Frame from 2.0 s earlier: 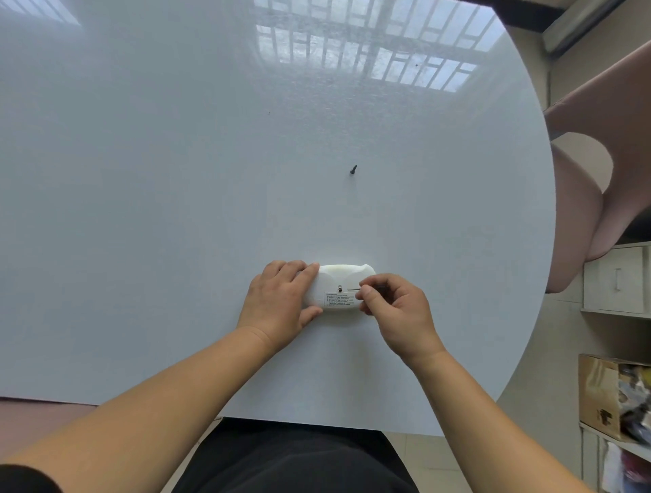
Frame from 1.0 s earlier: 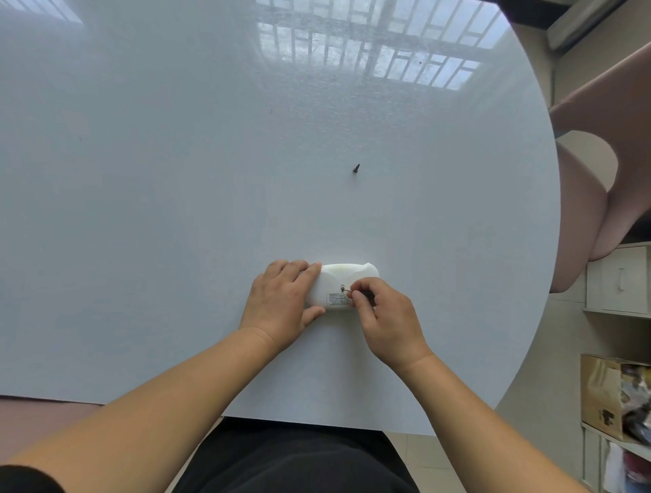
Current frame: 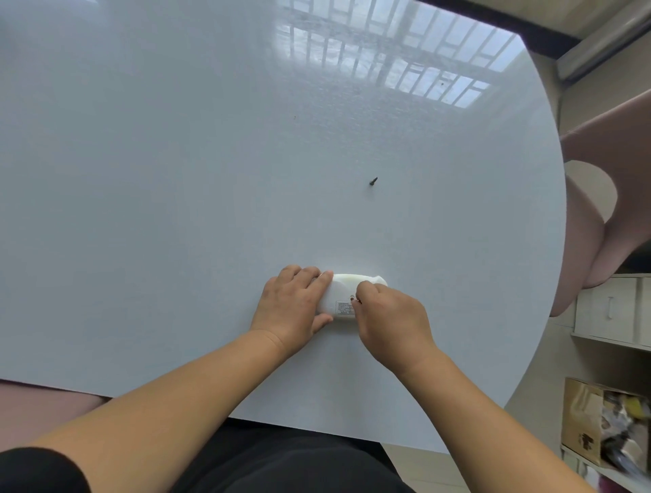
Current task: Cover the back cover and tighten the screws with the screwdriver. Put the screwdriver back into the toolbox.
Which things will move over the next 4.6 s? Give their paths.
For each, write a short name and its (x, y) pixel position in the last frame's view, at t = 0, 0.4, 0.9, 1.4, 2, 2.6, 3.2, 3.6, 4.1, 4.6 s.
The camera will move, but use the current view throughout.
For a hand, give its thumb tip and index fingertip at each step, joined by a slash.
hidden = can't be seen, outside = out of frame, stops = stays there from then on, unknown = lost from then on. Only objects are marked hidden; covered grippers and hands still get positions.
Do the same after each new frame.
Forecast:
small black-handled screwdriver: (357, 299) (358, 297) (357, 299) (359, 299) (355, 298) (364, 303) (418, 242) (414, 236) (412, 237) (398, 284)
small black screwdriver bit: (372, 182) (372, 182) (372, 182) (372, 182) (372, 182) (372, 182) (372, 182) (372, 182) (366, 185) (316, 290)
left hand: (330, 315)/(326, 270) (330, 315)/(325, 271) (330, 315)/(325, 271) (330, 315)/(326, 270) (330, 315)/(326, 270) (332, 314)/(329, 269) (363, 213)/(355, 203) (378, 185)/(375, 172) (370, 184)/(369, 186) (314, 293)/(319, 300)
right hand: (364, 312)/(370, 315) (367, 298)/(371, 300) (367, 314)/(372, 315) (374, 321)/(373, 315) (374, 315)/(368, 313) (377, 306)/(378, 312) (421, 246)/(422, 254) (419, 242)/(422, 250) (418, 242)/(421, 251) (404, 286)/(405, 294)

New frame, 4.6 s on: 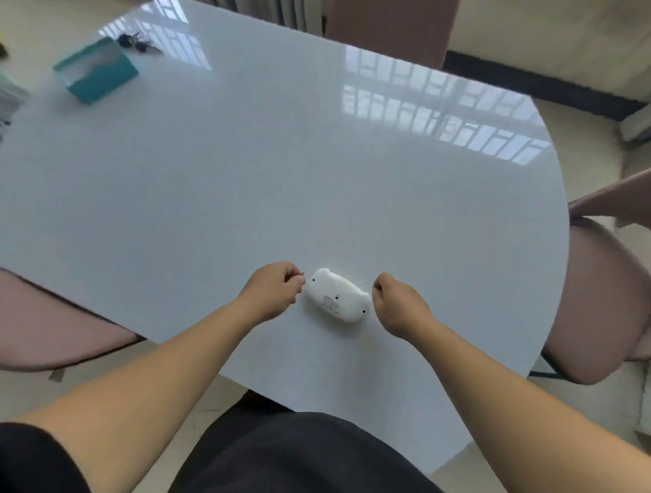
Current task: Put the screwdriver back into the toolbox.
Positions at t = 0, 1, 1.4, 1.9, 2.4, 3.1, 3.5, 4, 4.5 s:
small black-handled screwdriver: (376, 288) (98, 466) (83, 467) outside outside outside outside outside outside
left hand: (299, 277)/(303, 284) outside outside outside outside outside outside outside outside
right hand: (381, 290)/(382, 298) (98, 464)/(108, 468) (85, 465)/(92, 470) outside outside outside outside outside outside

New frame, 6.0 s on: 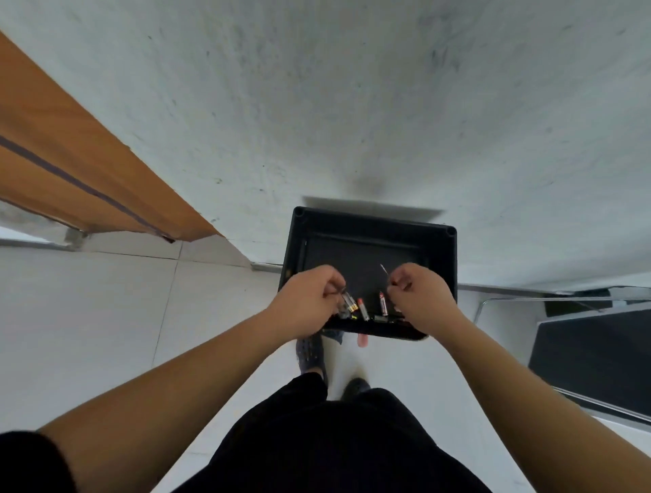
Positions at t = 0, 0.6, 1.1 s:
small black-handled screwdriver: (389, 275) (375, 263) (374, 265)
left hand: (337, 296)/(344, 288) (337, 268)/(340, 268) (338, 269)/(340, 264)
right hand: (393, 288)/(389, 284) (383, 269)/(380, 266) (380, 271)/(382, 269)

